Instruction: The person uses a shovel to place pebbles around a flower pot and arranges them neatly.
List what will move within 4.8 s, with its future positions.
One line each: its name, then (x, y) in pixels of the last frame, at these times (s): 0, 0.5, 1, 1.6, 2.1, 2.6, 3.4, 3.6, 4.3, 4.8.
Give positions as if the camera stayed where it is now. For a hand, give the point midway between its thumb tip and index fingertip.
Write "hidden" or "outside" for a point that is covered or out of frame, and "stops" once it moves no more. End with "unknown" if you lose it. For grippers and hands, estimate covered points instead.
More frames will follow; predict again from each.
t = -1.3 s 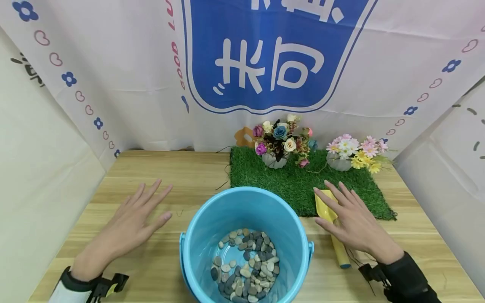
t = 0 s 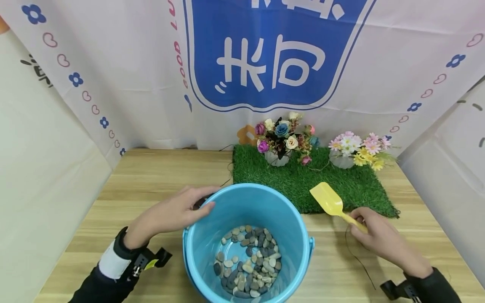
yellow plastic shovel: (336, 210) (338, 192) (338, 175) (286, 201) (266, 223) (260, 238) (250, 237) (254, 241) (251, 254) (251, 254)
right hand: (341, 221) (344, 206) (348, 191) (301, 205) (275, 224) (263, 228) (245, 223) (247, 226) (250, 245) (250, 242)

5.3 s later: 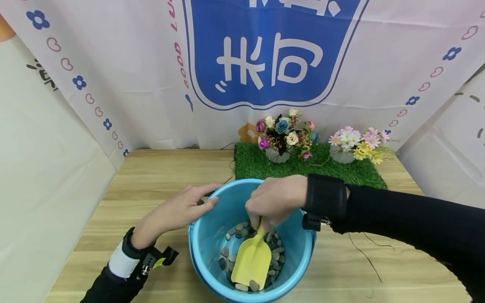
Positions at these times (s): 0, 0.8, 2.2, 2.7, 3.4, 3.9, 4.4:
yellow plastic shovel: (258, 243) (261, 237) (286, 211) (309, 197) (343, 189) (347, 198) (355, 202)
brown pebble: (254, 285) (254, 284) (260, 244) (277, 218) (308, 195) (314, 197) (325, 194)
right hand: (256, 231) (266, 222) (292, 205) (315, 191) (351, 188) (356, 200) (361, 205)

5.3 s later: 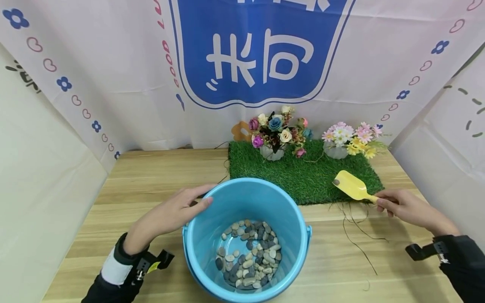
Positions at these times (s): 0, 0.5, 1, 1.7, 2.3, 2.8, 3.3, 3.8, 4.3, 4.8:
yellow plastic shovel: (362, 193) (372, 187) (377, 184) (377, 182) (378, 179) (377, 177) (378, 176) (380, 177) (367, 180) (344, 168)
brown pebble: (336, 183) (348, 174) (354, 171) (353, 171) (354, 170) (354, 169) (347, 173) stops
right hand: (367, 200) (375, 196) (377, 192) (377, 189) (379, 186) (379, 184) (380, 184) (382, 186) (370, 189) (350, 178)

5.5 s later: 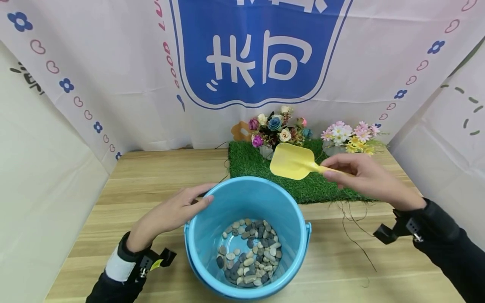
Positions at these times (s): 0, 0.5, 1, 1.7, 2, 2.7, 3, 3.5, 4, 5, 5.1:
yellow plastic shovel: (309, 166) (284, 176) (262, 189) (246, 210) (245, 211) (245, 224) (245, 227) (246, 228) (244, 233) (241, 240) (242, 242)
right hand: (318, 173) (294, 180) (270, 192) (252, 208) (250, 207) (247, 215) (243, 217) (240, 218) (241, 225) (244, 234) (246, 234)

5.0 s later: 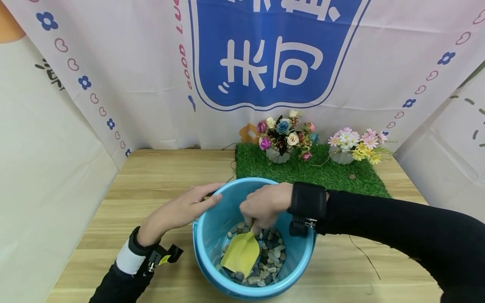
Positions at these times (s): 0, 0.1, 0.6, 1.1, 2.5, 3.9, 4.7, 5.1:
yellow plastic shovel: (248, 239) (248, 241) (251, 241) (252, 237) (258, 235) (289, 209) (320, 183) (339, 174)
gray pebble: (239, 276) (239, 279) (241, 281) (242, 280) (249, 279) (265, 243) (290, 202) (309, 185)
right hand: (251, 234) (253, 233) (255, 232) (256, 227) (262, 223) (297, 206) (327, 181) (344, 173)

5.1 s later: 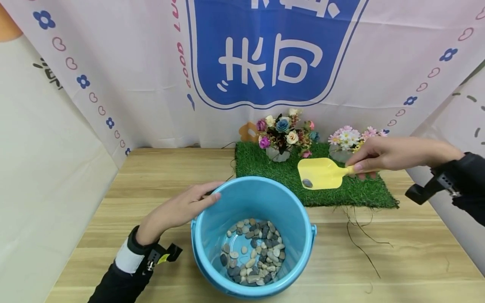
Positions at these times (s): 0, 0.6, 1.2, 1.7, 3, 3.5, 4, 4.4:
yellow plastic shovel: (339, 173) (354, 173) (366, 175) (369, 176) (379, 181) (380, 180) (382, 179) (384, 176)
gray pebble: (308, 183) (323, 177) (336, 172) (339, 169) (350, 176) stops
right hand: (343, 171) (361, 174) (378, 181) (373, 181) (381, 185) (381, 185) (381, 183) (385, 181)

